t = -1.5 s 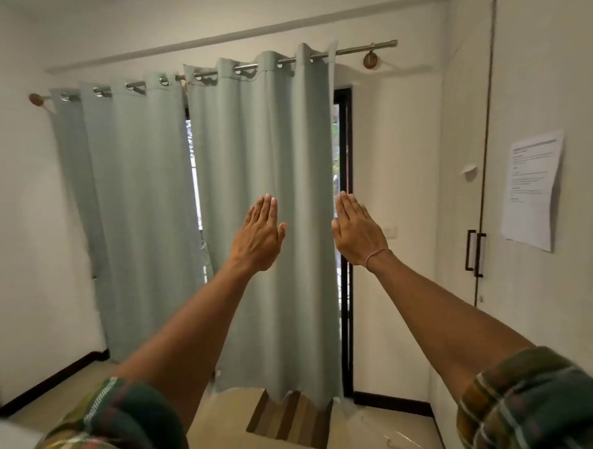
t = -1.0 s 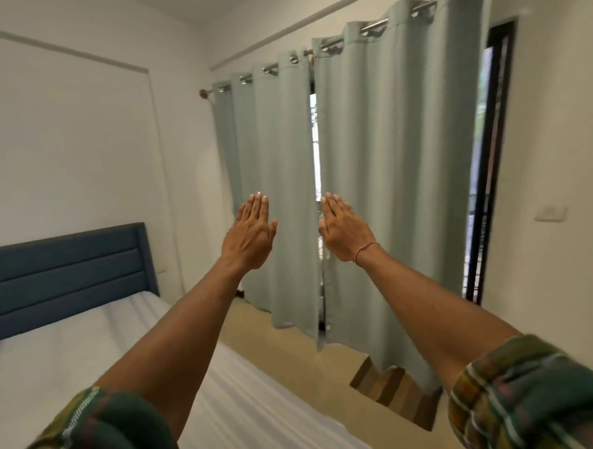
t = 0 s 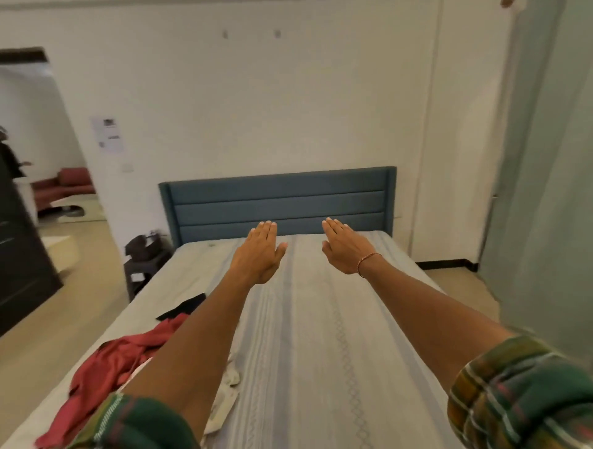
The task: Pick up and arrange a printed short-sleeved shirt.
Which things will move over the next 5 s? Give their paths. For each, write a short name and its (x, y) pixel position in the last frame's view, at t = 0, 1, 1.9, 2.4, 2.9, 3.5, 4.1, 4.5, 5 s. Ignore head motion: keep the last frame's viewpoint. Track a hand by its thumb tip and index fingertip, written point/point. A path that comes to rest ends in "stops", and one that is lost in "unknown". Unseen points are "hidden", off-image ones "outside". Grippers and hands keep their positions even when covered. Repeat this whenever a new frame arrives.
grey-green patterned polo shirt: hidden outside outside outside outside (151, 369) (255, 356) (327, 348) (399, 349)
left hand: (284, 243)/(273, 223) (169, 386)/(154, 383) outside outside (123, 394)/(124, 396) (141, 334)/(144, 324) (256, 262)/(259, 272) (276, 272)/(275, 269) (293, 250)/(288, 258)
right hand: (325, 240)/(327, 220) (222, 364)/(223, 359) outside outside (143, 413)/(152, 382) (193, 309)/(194, 314) (268, 285)/(272, 251) (327, 245)/(318, 241) (384, 214)/(395, 239)

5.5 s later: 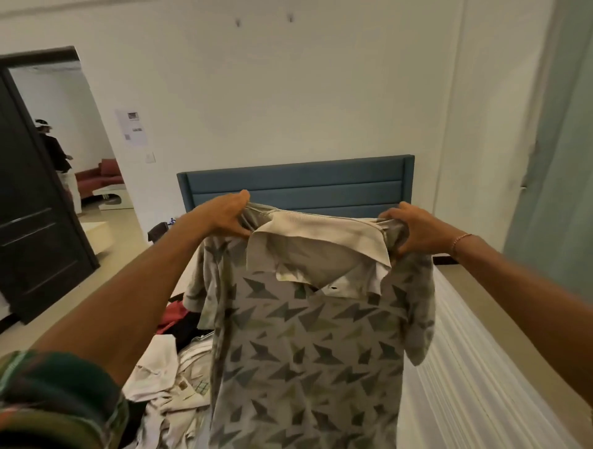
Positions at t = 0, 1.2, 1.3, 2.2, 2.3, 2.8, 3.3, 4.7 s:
grey-green patterned polo shirt: (313, 347) (310, 420) (315, 413) (338, 403) (338, 408) (335, 413) stops
left hand: (257, 239)/(246, 211) (285, 255)/(240, 263) (291, 256)/(247, 266) (312, 337)/(304, 336) (316, 358)/(317, 362) (328, 364)/(324, 363) (330, 363)/(331, 364) (333, 362)/(332, 365)
right hand: (387, 259)/(380, 225) (382, 265)/(423, 275) (374, 264)/(419, 276) (362, 339)/(361, 333) (354, 359)/(351, 356) (332, 359)/(333, 361) (336, 365)/(335, 365) (332, 369)/(332, 366)

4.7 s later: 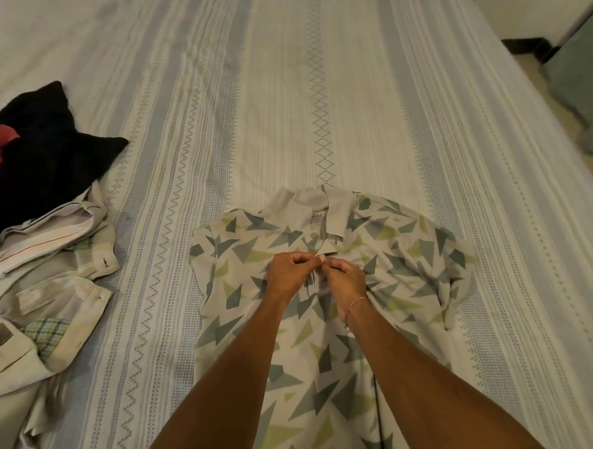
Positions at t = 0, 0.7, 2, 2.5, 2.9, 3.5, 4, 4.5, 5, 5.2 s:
grey-green patterned polo shirt: (322, 347) (322, 348) (330, 325) stops
left hand: (321, 255)/(319, 256) (314, 258)/(313, 260) (309, 233)/(309, 227) (304, 235)/(299, 234) (307, 236)/(303, 232) (306, 237)/(305, 236) (307, 240)/(297, 236) (306, 237)/(297, 237) stops
right hand: (318, 263)/(319, 261) (323, 264)/(322, 264) (318, 232)/(317, 228) (311, 234)/(311, 228) (306, 232)/(310, 230) (311, 230)/(313, 232) (310, 240)/(312, 236) (310, 236)/(315, 239) stops

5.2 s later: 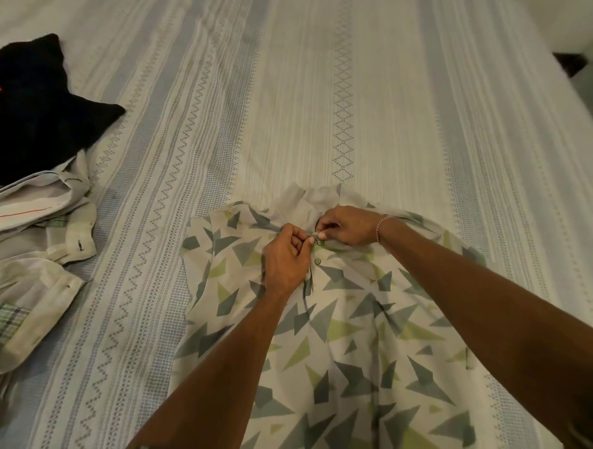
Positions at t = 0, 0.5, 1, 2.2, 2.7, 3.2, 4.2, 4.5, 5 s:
grey-green patterned polo shirt: (329, 343) (328, 342) (326, 343) (332, 336) (338, 384) (339, 422) (338, 430) (337, 423) (336, 418)
left hand: (311, 237)/(303, 240) (310, 237)/(302, 239) (312, 233)/(302, 238) (288, 207)/(291, 208) (283, 250)/(293, 245) (260, 289)/(262, 301) (295, 272)/(283, 272) (278, 281)/(265, 277) (284, 258)/(274, 265)
right hand: (319, 238)/(321, 240) (322, 232)/(321, 230) (317, 240)/(317, 238) (374, 229)/(374, 214) (400, 242)/(391, 265) (417, 289)/(400, 305) (403, 270)/(380, 267) (398, 271)/(390, 270) (389, 274)/(386, 266)

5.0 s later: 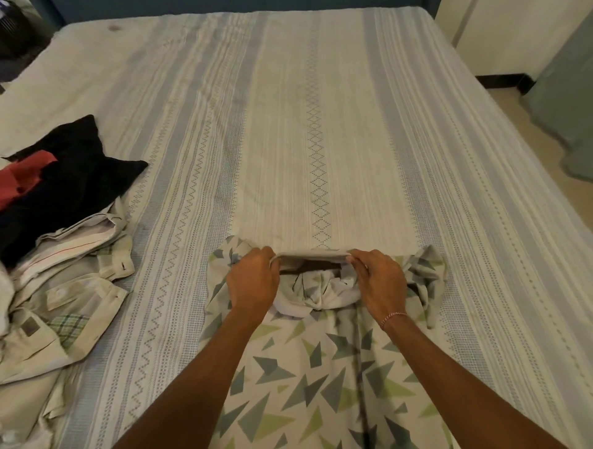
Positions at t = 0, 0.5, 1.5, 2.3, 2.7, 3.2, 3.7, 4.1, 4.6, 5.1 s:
grey-green patterned polo shirt: (324, 368) (322, 363) (322, 355) (317, 333) (318, 354) (300, 376) (232, 376) (220, 383) (184, 415) outside
left hand: (275, 255)/(268, 262) (278, 231)/(269, 238) (269, 252)/(273, 255) (225, 211)/(220, 221) (276, 246)/(268, 253) (268, 285)/(272, 285) (108, 357)/(114, 358) (91, 333)/(107, 338) (38, 308)/(62, 299) unknown
right hand: (352, 256)/(352, 253) (345, 263)/(355, 274) (339, 257)/(339, 258) (350, 224)/(359, 236) (343, 259)/(347, 269) (309, 327)/(291, 321) (250, 269)/(234, 243) (201, 277)/(198, 267) (178, 199)/(177, 207) unknown

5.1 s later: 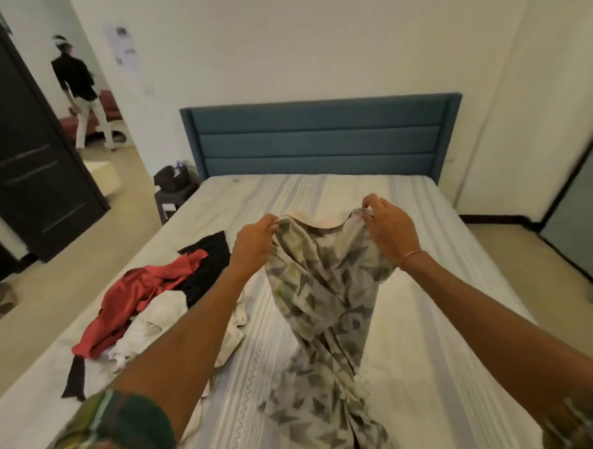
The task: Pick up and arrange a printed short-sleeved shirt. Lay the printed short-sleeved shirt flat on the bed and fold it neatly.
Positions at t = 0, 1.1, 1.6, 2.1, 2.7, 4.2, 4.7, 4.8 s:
grey-green patterned polo shirt: (324, 329) (355, 385) outside outside outside (373, 347) (369, 368) (369, 368)
left hand: (274, 222)/(277, 224) (236, 183)/(228, 180) (225, 204)/(228, 194) (266, 221)/(250, 223) (270, 241)/(250, 228) (323, 286)/(321, 284) (345, 324)/(338, 311) (345, 333)/(338, 321)
right hand: (363, 209)/(364, 209) (512, 179)/(552, 191) outside outside outside (404, 294)/(406, 290) (391, 325)/(395, 317) (389, 336)/(392, 327)

